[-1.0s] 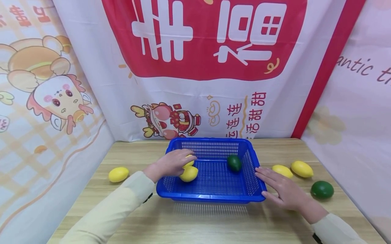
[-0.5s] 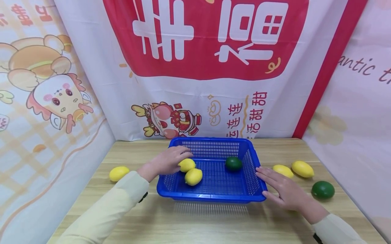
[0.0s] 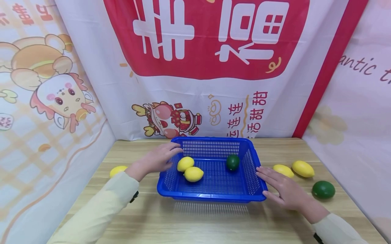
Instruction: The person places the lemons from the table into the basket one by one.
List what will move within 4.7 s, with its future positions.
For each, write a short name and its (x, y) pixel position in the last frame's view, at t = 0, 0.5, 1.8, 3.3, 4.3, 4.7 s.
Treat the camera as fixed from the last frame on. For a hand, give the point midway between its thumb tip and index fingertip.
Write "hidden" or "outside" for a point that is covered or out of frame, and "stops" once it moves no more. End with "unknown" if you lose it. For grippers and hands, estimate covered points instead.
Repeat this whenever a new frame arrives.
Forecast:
left hand: (176, 157) (164, 155) (129, 162) (124, 172) (124, 173) (125, 170)

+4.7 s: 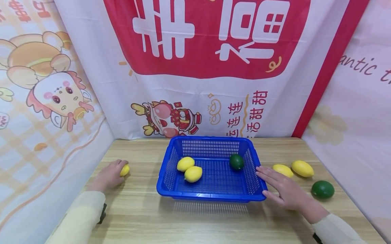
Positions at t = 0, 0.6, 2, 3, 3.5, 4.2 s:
yellow lemon: (122, 170) (123, 162) (132, 152) (146, 149) (155, 149) (172, 156)
left hand: (124, 169) (123, 160) (133, 152) (147, 149) (157, 150) (174, 157)

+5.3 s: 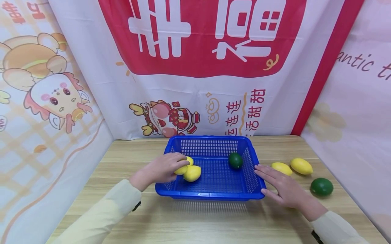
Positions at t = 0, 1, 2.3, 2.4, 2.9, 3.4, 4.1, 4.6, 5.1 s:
left hand: (182, 169) (178, 168) (168, 167) (166, 167) (163, 171) (162, 174) stops

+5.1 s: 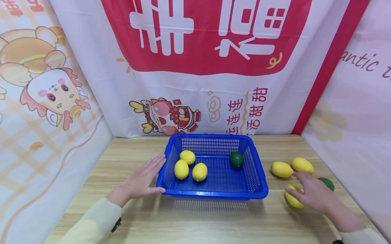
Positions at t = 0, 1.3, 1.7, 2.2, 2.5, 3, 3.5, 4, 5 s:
yellow lemon: (296, 197) (294, 194) (293, 193) (294, 188) (294, 180) (292, 168) (291, 164) (288, 161) (276, 156)
right hand: (285, 181) (284, 192) (284, 191) (284, 187) (286, 178) (285, 168) (285, 165) (282, 162) (270, 157)

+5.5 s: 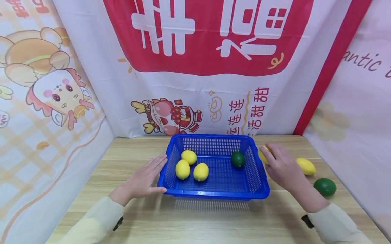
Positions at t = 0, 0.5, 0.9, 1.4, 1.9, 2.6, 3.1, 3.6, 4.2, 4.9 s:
yellow lemon: (266, 155) (253, 158) (244, 161) (240, 163) (238, 167) (237, 173) stops
right hand: (260, 156) (246, 158) (237, 160) (233, 164) (231, 167) (230, 170) (230, 169) (236, 165) (255, 156) (270, 157)

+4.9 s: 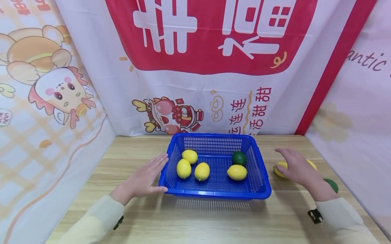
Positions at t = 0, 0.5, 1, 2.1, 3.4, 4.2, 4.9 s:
yellow lemon: (283, 170) (283, 170) (283, 168) (283, 168) (280, 154) (272, 145) (254, 148)
right hand: (272, 158) (272, 163) (272, 167) (274, 167) (274, 155) (266, 147) (247, 149)

